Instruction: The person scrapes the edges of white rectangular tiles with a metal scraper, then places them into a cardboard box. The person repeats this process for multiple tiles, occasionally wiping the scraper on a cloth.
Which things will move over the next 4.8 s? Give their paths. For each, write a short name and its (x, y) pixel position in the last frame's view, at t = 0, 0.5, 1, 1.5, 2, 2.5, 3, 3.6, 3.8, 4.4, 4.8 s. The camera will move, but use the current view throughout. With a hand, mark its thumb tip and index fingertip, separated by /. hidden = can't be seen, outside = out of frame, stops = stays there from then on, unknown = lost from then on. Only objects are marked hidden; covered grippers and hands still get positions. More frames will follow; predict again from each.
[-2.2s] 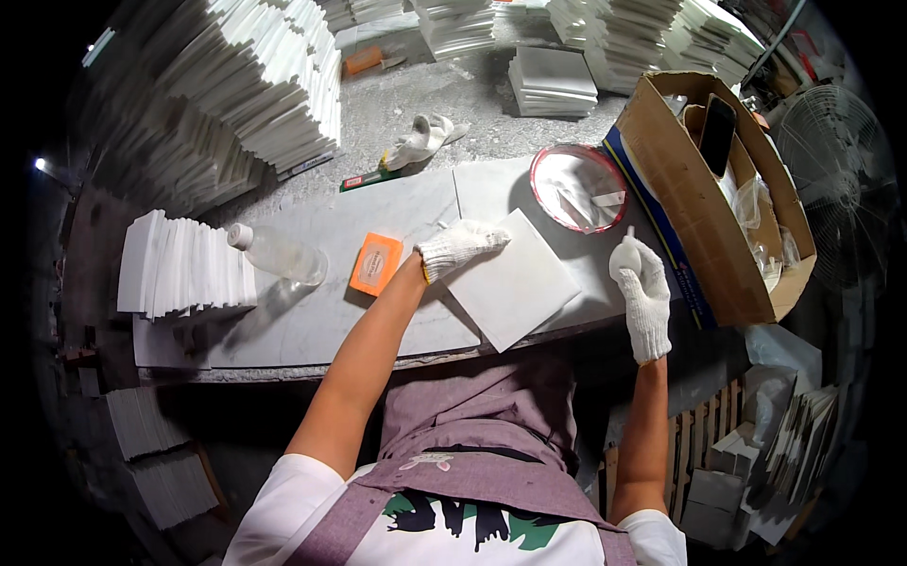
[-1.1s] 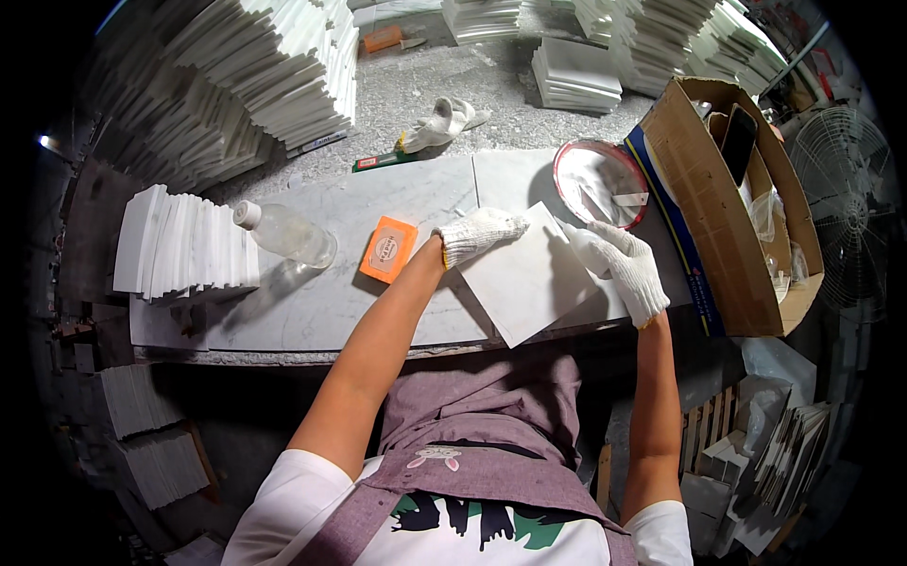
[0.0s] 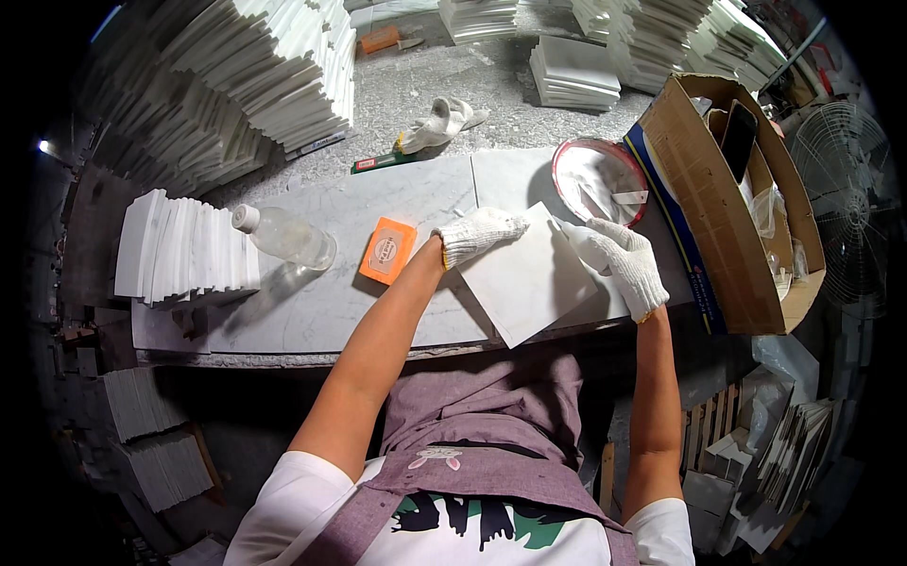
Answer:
small translucent glue bottle with nozzle: (585, 245) (585, 245) (586, 245) (589, 249) (589, 251) (606, 242) (668, 246) stops
right hand: (595, 237)/(590, 224) (594, 236)/(590, 224) (595, 238)/(591, 226) (598, 240)/(593, 227) (598, 242)/(593, 229) (622, 247)/(617, 227) (662, 253)/(670, 238) (651, 254)/(682, 241) (654, 270)/(689, 263) (599, 223)/(607, 205) (614, 218)/(618, 207)

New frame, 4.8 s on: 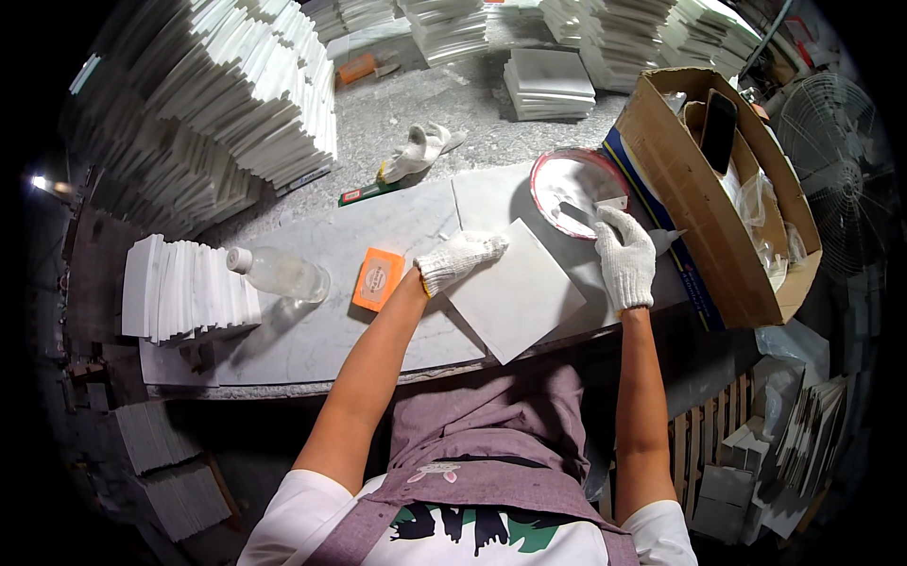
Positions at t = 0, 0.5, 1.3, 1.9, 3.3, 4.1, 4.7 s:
white square marble tile: (513, 291) (510, 290) (517, 247) (514, 222) (508, 305) (537, 334) (543, 334)
flat metal scraper blade: (578, 215) (577, 222) (580, 203) (605, 213) (603, 372) (557, 377) (555, 383)
left hand: (507, 244)/(500, 258) (506, 243)/(501, 259) (524, 198)/(516, 209) (529, 182)/(514, 186) (540, 258)/(523, 272) (575, 310)/(562, 291) (544, 324)/(545, 291)
right hand: (597, 226)/(601, 214) (599, 231)/(599, 222) (603, 218)/(603, 206) (622, 240)/(620, 225) (595, 379)/(587, 363) (550, 393)/(542, 379) (545, 398)/(539, 388)

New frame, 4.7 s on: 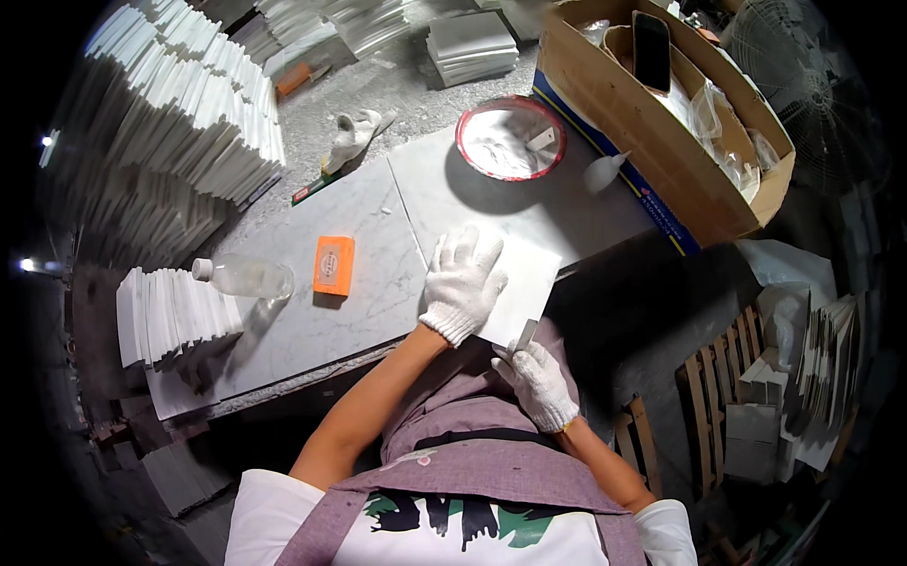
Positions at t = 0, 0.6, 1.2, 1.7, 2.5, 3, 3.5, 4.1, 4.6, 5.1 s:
white square marble tile: (503, 287) (535, 284) (535, 286) (533, 286) (536, 284) (537, 285) (536, 284) (537, 284) (538, 280) (510, 266)
flat metal scraper blade: (526, 337) (607, 319) (593, 273) (588, 275) (599, 275) (554, 313) (614, 312) (571, 315) (528, 316) (506, 299)
left hand: (502, 277)/(496, 244) (552, 257)/(551, 227) (542, 249)/(550, 226) (542, 249)/(550, 226) (543, 249)/(551, 227) (542, 247)/(550, 225) (543, 248)/(551, 226) (543, 248)/(550, 226) (541, 245)/(544, 231) (472, 250)/(459, 229)
right hand: (519, 354)/(512, 344) (600, 335)/(596, 327) (604, 285)/(605, 268) (595, 290)/(596, 271) (607, 279)/(606, 262) (582, 328)/(572, 312) (607, 336)/(603, 327) (575, 329)/(574, 316) (535, 331)/(533, 323) (543, 305)/(540, 292)

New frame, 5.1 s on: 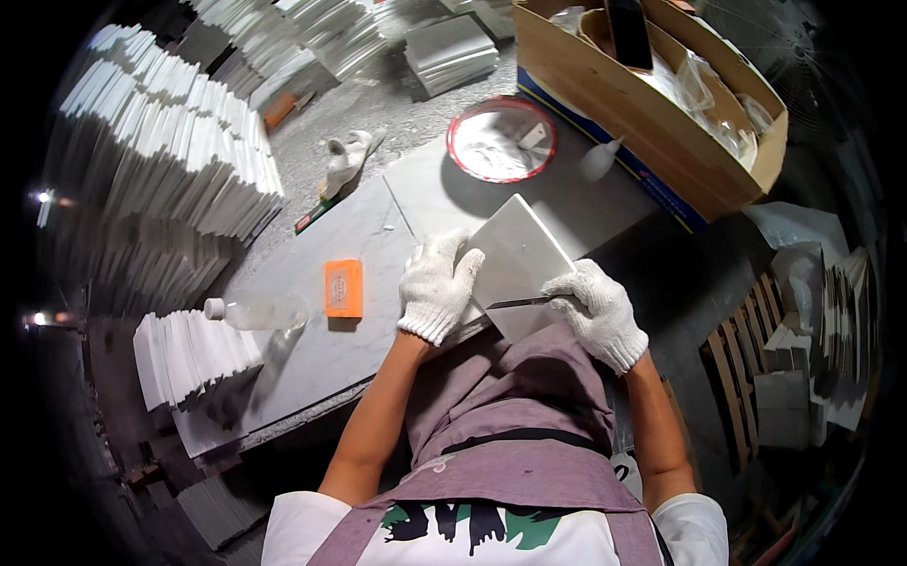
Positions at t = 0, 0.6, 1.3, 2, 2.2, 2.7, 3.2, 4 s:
white square marble tile: (517, 267) (491, 270) (496, 264) (494, 255) (495, 255) (474, 247) stops
flat metal scraper blade: (517, 301) (509, 306) (565, 275) (605, 240) (601, 237) (540, 172) (518, 173) (511, 185)
left hand: (477, 257)/(462, 238) (474, 251)/(461, 220) (442, 239)/(445, 228) (445, 221)/(450, 225) (446, 221)/(452, 227) (441, 206)/(448, 208) (445, 199)/(453, 201) (449, 198)/(454, 202)
right hand: (555, 302)/(550, 290) (536, 303)/(521, 295) (567, 284)/(570, 258) (605, 261)/(603, 243) (602, 254)/(600, 236) (559, 186)/(559, 172) (532, 174)/(534, 164) (527, 190)/(526, 177)

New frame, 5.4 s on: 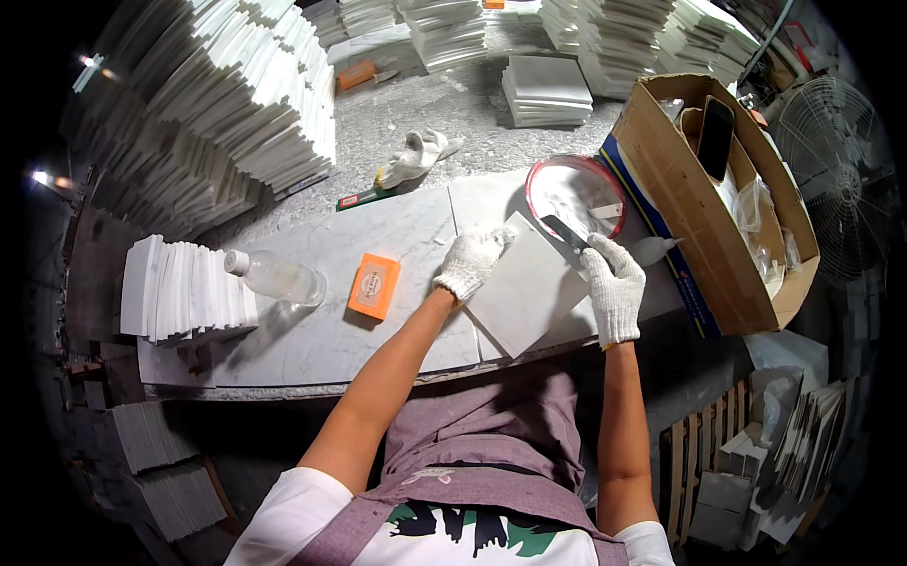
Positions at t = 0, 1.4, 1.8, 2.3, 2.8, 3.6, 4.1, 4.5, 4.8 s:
white square marble tile: (519, 286) (519, 287) (508, 305) (497, 325) (504, 324) stops
small translucent glue bottle with nozzle: (651, 250) (651, 250) (651, 250) (650, 247) (625, 293) (561, 298) stops
left hand: (505, 234)/(506, 233) (505, 235)/(506, 239) (499, 256)/(492, 267) (489, 275)/(489, 276) (497, 274)/(491, 278) stops
right hand: (588, 252)/(590, 239) (599, 251)/(603, 237) (585, 242)/(591, 231) (641, 255)/(655, 258) (628, 306)/(636, 291) (569, 293)/(565, 277) stops

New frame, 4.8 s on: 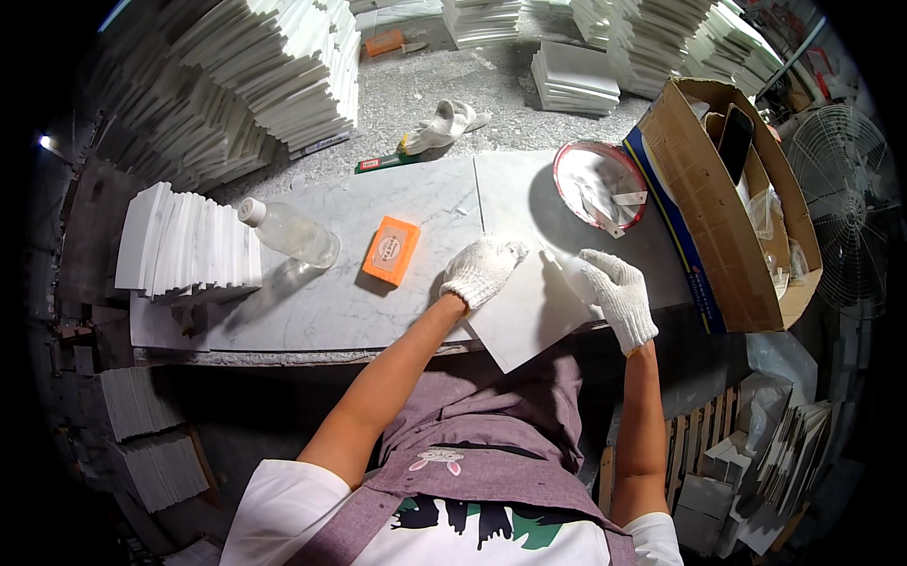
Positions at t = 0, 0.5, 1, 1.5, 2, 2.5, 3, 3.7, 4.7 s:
white square marble tile: (520, 303) (517, 303) (516, 304) (516, 306) (515, 306) (517, 304) (518, 280) (523, 237) (540, 304)
small translucent glue bottle with nozzle: (581, 277) (640, 273) (658, 244) (660, 245) (664, 241) (664, 241) (664, 241) (664, 241) hidden
flat metal scraper blade: (602, 216) (602, 216) (602, 216) (602, 216) (602, 216) (601, 209) (601, 216) (614, 210) (563, 347)
left hand: (521, 249)/(511, 250) (522, 250)/(512, 251) (518, 251)/(506, 257) (516, 250)/(509, 252) (518, 254)/(509, 256) (521, 251)/(511, 252) (535, 228)/(509, 237) (559, 185)/(535, 187) (594, 274)/(572, 274)
right hand: (585, 270)/(584, 258) (646, 279)/(638, 259) (650, 247)/(667, 239) (651, 259)/(677, 243) (630, 257)/(652, 240) (622, 227)/(626, 216) (620, 225)/(622, 218) (636, 229)/(636, 217) (562, 364)/(555, 354)

